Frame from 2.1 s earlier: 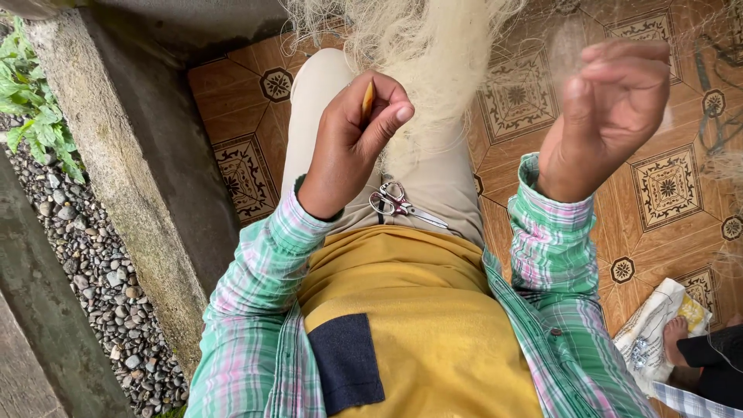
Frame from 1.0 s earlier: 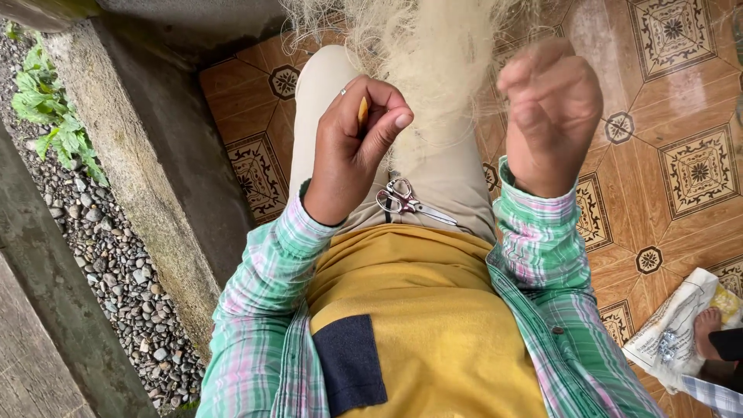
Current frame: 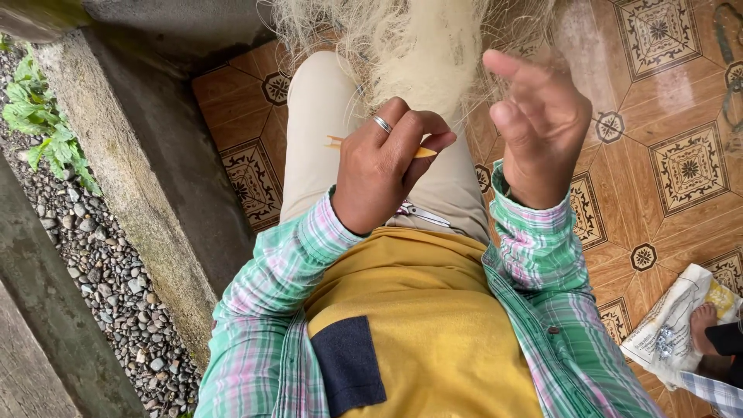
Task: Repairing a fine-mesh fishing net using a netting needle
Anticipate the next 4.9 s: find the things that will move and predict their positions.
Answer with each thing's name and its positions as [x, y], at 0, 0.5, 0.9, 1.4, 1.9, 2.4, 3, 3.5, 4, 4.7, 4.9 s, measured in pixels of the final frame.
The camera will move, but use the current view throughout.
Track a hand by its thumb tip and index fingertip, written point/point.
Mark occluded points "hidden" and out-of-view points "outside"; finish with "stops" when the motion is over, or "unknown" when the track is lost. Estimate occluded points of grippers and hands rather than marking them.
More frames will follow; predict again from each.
yellow-orange netting needle: [381, 146] [380, 142] [389, 161] [448, 189] [449, 197] [440, 201] [441, 186] [412, 113] [414, 113] stops
cream fine-mesh fishing net: [425, 51] [423, 50] [418, 51] [419, 50] [418, 51] [420, 49] [414, 53] [417, 42] [413, 41] [414, 36] [416, 33]
left hand: [445, 134]/[438, 130] [448, 128]/[440, 122] [460, 149]/[454, 135] [497, 190]/[503, 187] [494, 200]/[528, 182] [506, 241]/[522, 199] [469, 188]/[497, 156] [437, 114]/[459, 91] [443, 111]/[464, 86] [441, 107]/[460, 81] [441, 104]/[462, 82]
right hand: [495, 102]/[492, 60] [510, 88]/[506, 91] [522, 88]/[512, 92] [523, 85]/[506, 91] [541, 74]/[525, 87] [540, 81]/[523, 81] [558, 73]/[545, 87] [554, 75]/[541, 83] [550, 78]/[538, 89] [549, 75]/[534, 88] [545, 77]/[531, 87]

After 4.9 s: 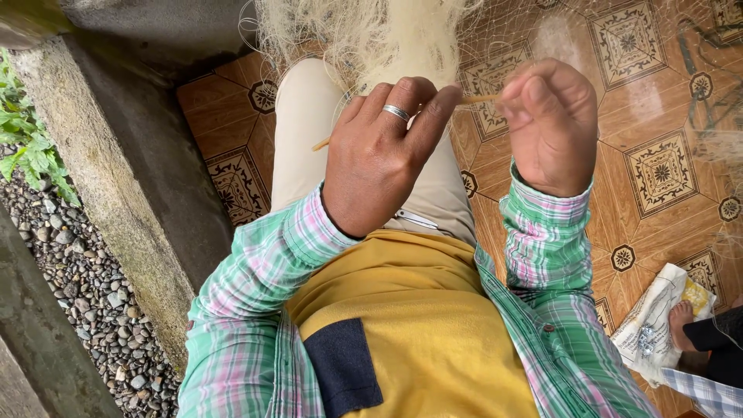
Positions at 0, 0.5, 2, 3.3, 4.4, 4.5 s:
yellow-orange netting needle: [406, 111] [412, 111] [382, 115] [385, 119] [373, 88] [374, 86]
cream fine-mesh fishing net: [406, 42] [412, 40] [416, 42] [423, 46] stops
left hand: [433, 109]/[452, 87] [434, 106]/[456, 90] [425, 117]/[438, 91] [426, 118]/[441, 92] [423, 93]/[423, 96] [420, 93]/[429, 95]
right hand: [528, 83]/[515, 93] [529, 83]/[514, 92] [527, 94]/[517, 86] [474, 106]/[476, 101] [457, 122]/[458, 113] [458, 124]/[458, 113]

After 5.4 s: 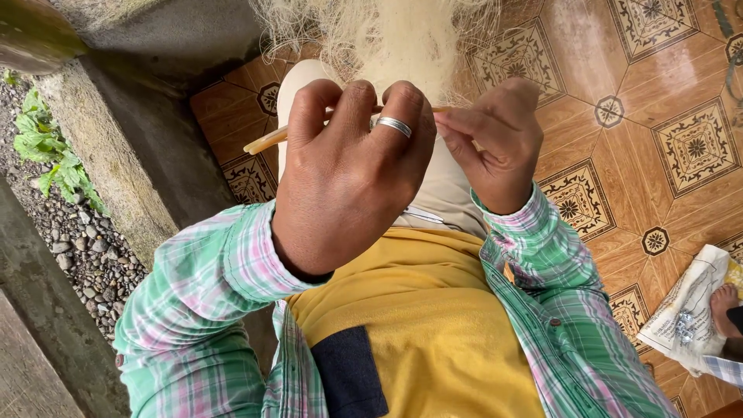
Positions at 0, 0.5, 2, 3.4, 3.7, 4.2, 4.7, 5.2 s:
yellow-orange netting needle: [346, 117] [340, 120] [341, 90] [401, 151] [449, 173] [481, 255] [381, 201] [387, 205]
cream fine-mesh fishing net: [409, 44] [407, 45] [417, 55] [417, 48] [415, 57] [397, 66] stops
left hand: [409, 105]/[401, 122] [396, 102]/[396, 115] [396, 113]/[387, 125] [446, 164]/[444, 165] [496, 244]/[493, 231] [531, 321]/[514, 335] [439, 196]/[410, 136] [436, 200]/[413, 200]
right hand: [442, 116]/[438, 113] [437, 120]/[434, 112] [419, 151]/[422, 140] [431, 175]/[430, 166] [438, 175]/[416, 165] [437, 146]/[431, 142] [460, 116]/[461, 112] [469, 107]/[473, 103]

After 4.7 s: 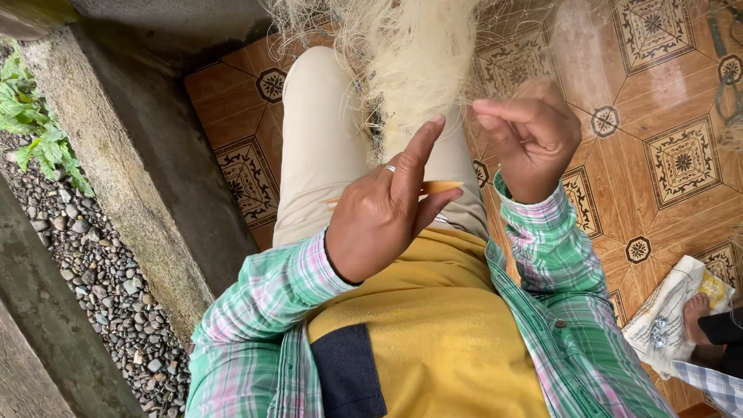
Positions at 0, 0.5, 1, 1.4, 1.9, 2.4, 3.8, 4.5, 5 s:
yellow-orange netting needle: [397, 192] [401, 196] [391, 203] [363, 183] [360, 188] [382, 215] [435, 243] stops
cream fine-mesh fishing net: [418, 53] [421, 54] [429, 60] [434, 65] [436, 65] [433, 60] [427, 43] stops
left hand: [456, 190]/[434, 125] [452, 194]/[428, 192] [429, 200]/[416, 200] [398, 169]/[383, 176] [393, 177]/[382, 182] [430, 214]/[405, 220] [485, 262]/[465, 248] [493, 266]/[473, 248] [493, 265]/[474, 247]
right hand: [482, 110]/[483, 105] [491, 100]/[497, 96] [496, 102]/[502, 95] [494, 104]/[501, 94] [495, 101]/[503, 93] [500, 108]/[507, 93] [496, 119]/[485, 107] [487, 122]/[481, 112] [482, 124]/[477, 102]

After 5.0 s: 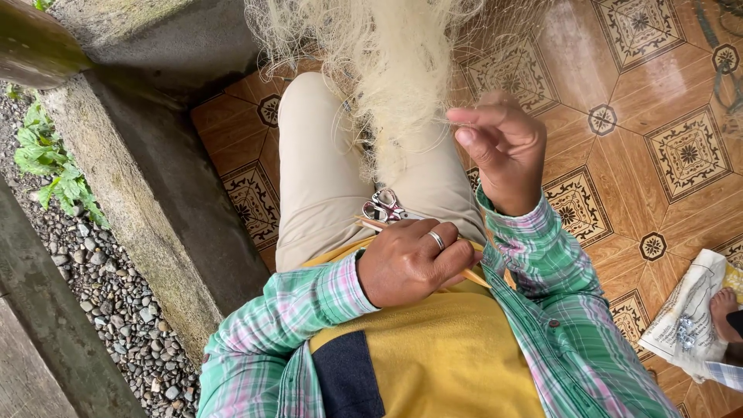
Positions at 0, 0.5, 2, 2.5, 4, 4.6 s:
yellow-orange netting needle: [425, 248] [415, 235] [341, 145] [336, 133] [451, 156] [512, 283]
cream fine-mesh fishing net: [399, 65] [400, 65] [416, 66] [418, 68] [418, 66] [401, 75]
left hand: [477, 267]/[460, 252] [461, 245]/[446, 238] [389, 140]/[399, 122] [386, 136]/[393, 130] [514, 198]/[509, 184] [560, 314]/[541, 333]
right hand: [457, 134]/[451, 114] [484, 136]/[463, 123] [429, 134]/[429, 134] [422, 141]/[426, 140] [485, 147]/[468, 149] [454, 139]/[447, 140]

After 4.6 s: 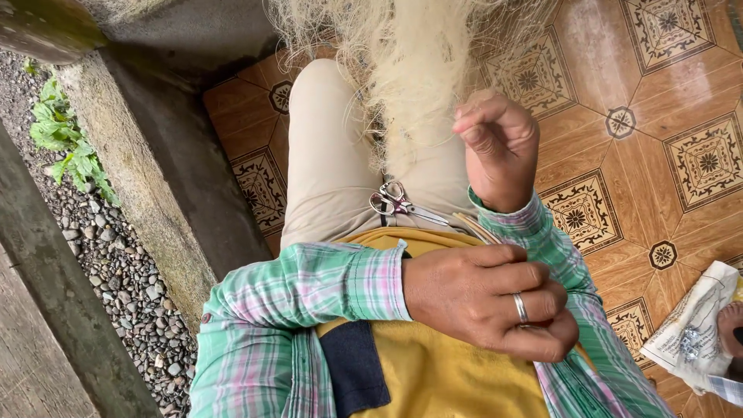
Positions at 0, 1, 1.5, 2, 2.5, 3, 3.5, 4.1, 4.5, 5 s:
yellow-orange netting needle: [520, 279] [378, 142] [292, 63] [341, 97] [367, 128] [369, 136] [387, 120] [404, 131] [463, 145] [429, 219]
left hand: [568, 313]/[547, 331] [373, 136]/[388, 128] [244, 72]/[236, 61] [337, 97]/[341, 87] [406, 126]/[425, 106] [410, 131]/[426, 112] [418, 118]/[435, 112] [441, 132]/[445, 119] [502, 191]/[514, 195] [434, 242]/[460, 215]
right hand: [469, 128]/[462, 129] [459, 123]/[456, 124] [468, 116]/[468, 114] [467, 120]/[469, 119] [472, 121]/[472, 119] [470, 120]/[470, 116] [472, 124]/[471, 120] [461, 123]/[465, 124] [457, 154]/[455, 124] [459, 111]/[459, 112]

